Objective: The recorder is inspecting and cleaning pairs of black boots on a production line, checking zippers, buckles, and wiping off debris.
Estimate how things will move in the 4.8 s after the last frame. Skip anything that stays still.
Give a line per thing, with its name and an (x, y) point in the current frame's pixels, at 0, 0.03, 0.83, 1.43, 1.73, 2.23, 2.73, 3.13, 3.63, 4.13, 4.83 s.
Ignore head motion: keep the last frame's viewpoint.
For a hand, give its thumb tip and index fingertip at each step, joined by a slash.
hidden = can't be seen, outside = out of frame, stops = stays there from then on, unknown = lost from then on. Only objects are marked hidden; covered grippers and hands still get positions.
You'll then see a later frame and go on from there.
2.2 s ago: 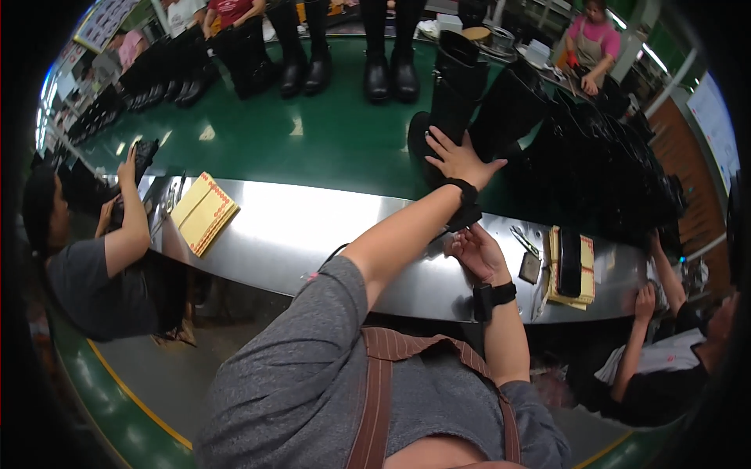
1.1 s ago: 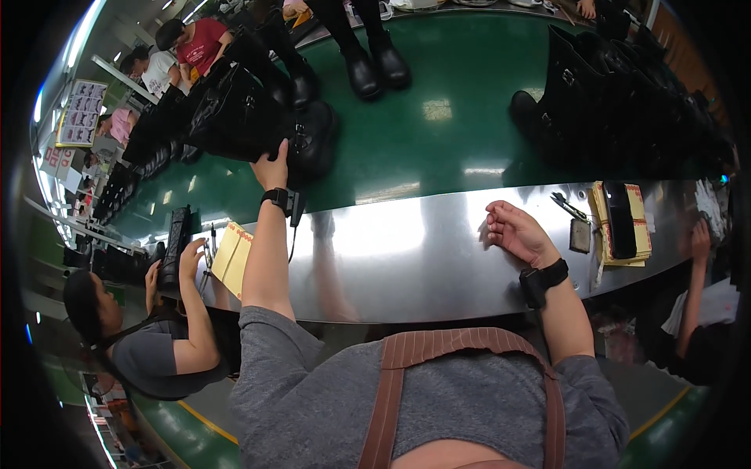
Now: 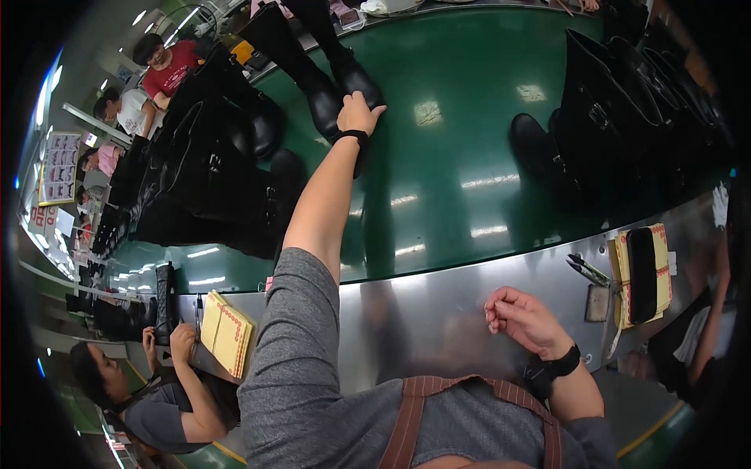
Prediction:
tall black leather boot: (343, 61) (343, 61) (345, 67) (344, 71) (381, 172) (403, 416) (419, 417) (390, 429) (370, 366) (339, 332) (351, 333)
small brown cleaning block: (597, 303) (597, 303) (597, 303) (597, 303) (597, 303) (596, 294) (501, 325) (485, 313) (376, 401) (489, 295) (416, 301)
left hand: (382, 108)/(365, 101) (382, 107)/(364, 102) (369, 112)/(351, 96) (365, 126)/(353, 97) (381, 214)/(370, 175) (421, 327)/(408, 289) (440, 326)/(436, 292) (429, 336)/(423, 297) (383, 289)/(375, 247) (391, 288)/(376, 241) (392, 299)/(376, 258)
right hand: (500, 303)/(489, 306) (500, 304)/(489, 306) (498, 308)/(488, 311) (496, 304)/(486, 307) (485, 307)/(478, 305) (586, 297)/(609, 284) (487, 330)/(502, 305) (470, 308)/(483, 285) (393, 384)/(384, 372) (490, 297)/(496, 279) (413, 304)/(417, 283)

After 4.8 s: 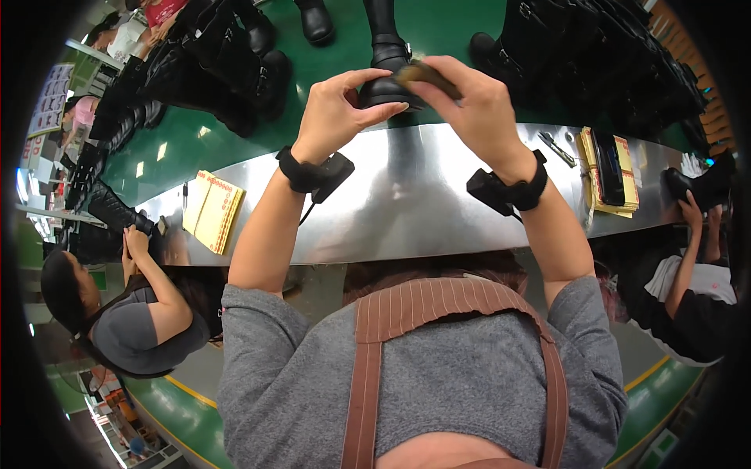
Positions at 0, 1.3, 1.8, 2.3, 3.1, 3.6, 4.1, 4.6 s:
tall black leather boot: (388, 56) (341, 80) outside outside stops
small brown cleaning block: (425, 80) (527, 200) (523, 209) (526, 215) (530, 181) (554, 183) stops
left hand: (398, 106)/(387, 75) (399, 203)/(368, 169) (371, 57)/(345, 39) (373, 40)/(362, 28) (382, 220)/(368, 180) (383, 217)/(369, 182) unknown
right hand: (421, 86)/(425, 70) (525, 200)/(530, 193) (522, 209)/(532, 202) (525, 216)/(535, 208) (529, 193)/(526, 174) (513, 211)/(520, 205) (493, 209)/(505, 215) (495, 206)/(506, 212)

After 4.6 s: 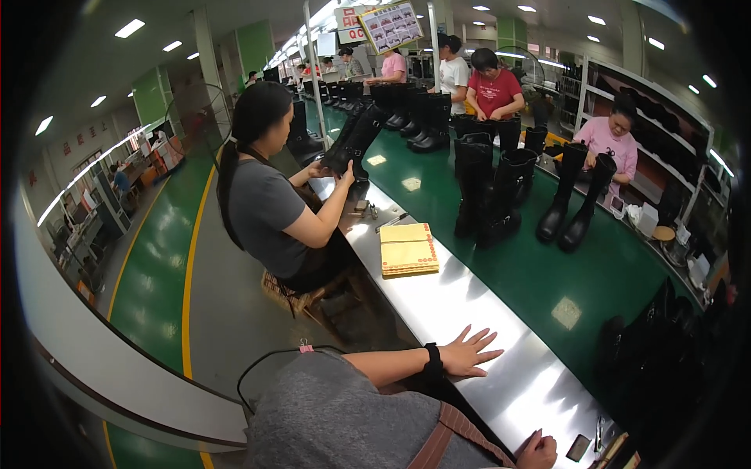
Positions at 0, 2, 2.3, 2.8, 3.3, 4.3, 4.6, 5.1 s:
black quilted zip boot: (631, 346) (631, 346) (631, 346) (631, 346) (631, 346) (620, 317) (585, 329) (556, 320)
black quilted zip boot: hidden (645, 348) (645, 348) (645, 348) (645, 348) (629, 339) (598, 346) (597, 370)
right hand: (537, 432)/(535, 444) (547, 427)/(543, 440) (543, 428)/(540, 438) (537, 428)/(533, 437) (535, 431)/(531, 443) (652, 291)/(665, 292) (627, 306)/(641, 316) (538, 394)/(577, 378)

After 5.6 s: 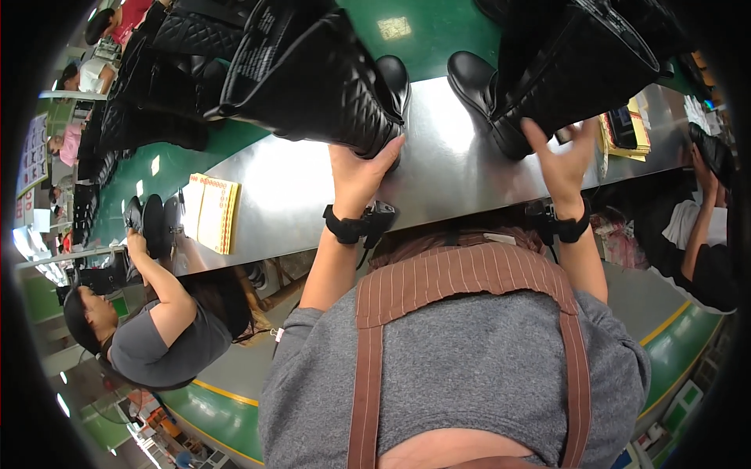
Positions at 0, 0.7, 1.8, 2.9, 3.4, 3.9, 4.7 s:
black quilted zip boot: (323, 88) (327, 104) (312, 93) (332, 88) (303, 95) (322, 90) (311, 93)
left hand: (402, 141)/(376, 114) (397, 166)/(378, 150) (327, 129)/(201, 109) (294, 69)/(291, 30) (366, 148)/(272, 127) (376, 154)/(353, 134) (486, 129)/(474, 113)
right hand: (534, 124)/(557, 106) (403, 150)/(414, 153) (382, 121)/(389, 124) (393, 57)/(401, 55) (373, 128)/(383, 126) (382, 72)/(401, 120) (504, 141)/(519, 111)

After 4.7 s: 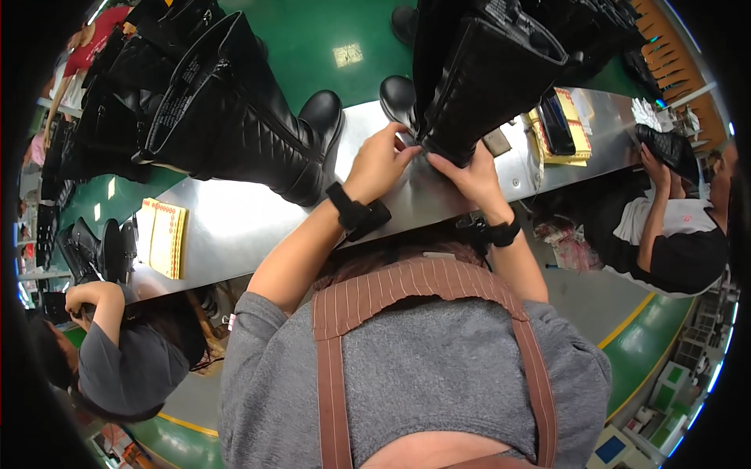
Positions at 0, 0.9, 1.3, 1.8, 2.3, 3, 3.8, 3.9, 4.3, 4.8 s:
black quilted zip boot: (252, 123) (252, 123) (257, 112) (254, 152) (333, 167) (325, 206) (306, 93) (298, 96) (297, 93) (288, 71)
black quilted zip boot: (475, 82) (469, 83) (445, 79) (449, 112) (459, 139) (494, 162) (390, 80) (378, 78) (371, 71) (364, 42)
left hand: (415, 149)/(405, 135) (384, 184)/(390, 183) (322, 187)/(299, 154) (314, 162)/(319, 136) (305, 165)/(302, 125) (296, 147)/(335, 132) (283, 159)/(313, 138) (281, 162)/(310, 140) (276, 162)/(301, 142) (283, 163)/(294, 143)
right hand: (434, 160)/(450, 130) (433, 172)/(436, 143) (413, 166)/(420, 134) (427, 139)/(400, 129) (421, 150)/(406, 121) (432, 129)/(382, 137) (431, 124)/(399, 119) (434, 124)/(404, 118) (431, 119)/(409, 114) (426, 123)/(404, 118)

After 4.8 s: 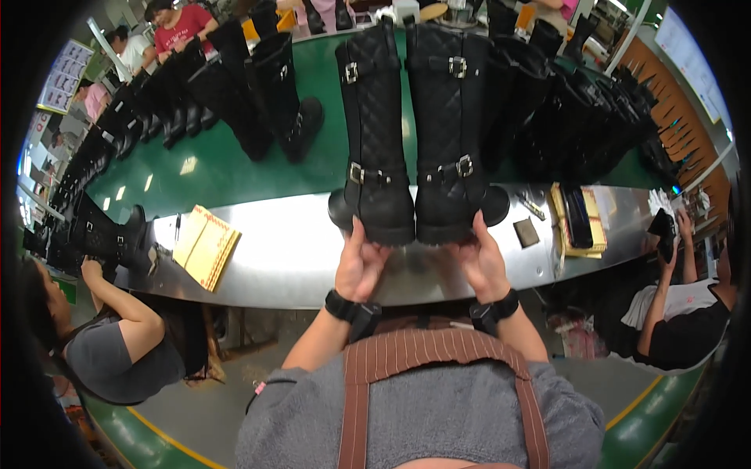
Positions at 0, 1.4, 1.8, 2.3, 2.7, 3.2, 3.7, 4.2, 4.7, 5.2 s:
black quilted zip boot: (373, 141) (453, 209) (411, 131) (449, 169) (458, 178) (407, 113) (330, 52) (331, 58) (325, 48) (325, 48)
black quilted zip boot: (449, 138) (520, 229) (432, 199) (452, 231) (454, 240) (409, 195) (359, 45) (351, 49) (349, 42) (349, 42)
left hand: (354, 220)/(364, 206) (399, 242)/(431, 243) (402, 251)/(363, 156) (414, 242)/(410, 207) (418, 255)/(419, 207) (287, 166)/(303, 163) (295, 179)/(302, 176) (305, 181)/(310, 181) (302, 180)/(308, 178) (309, 168)/(312, 165)
right hand: (478, 212)/(460, 205) (475, 251)/(453, 208) (423, 252)/(423, 204) (486, 268)/(481, 210) (507, 274)/(483, 248) (435, 163)/(451, 138) (343, 4)/outside (334, 31)/(334, 4) (395, 220)/(397, 214) (471, 255)/(477, 261)

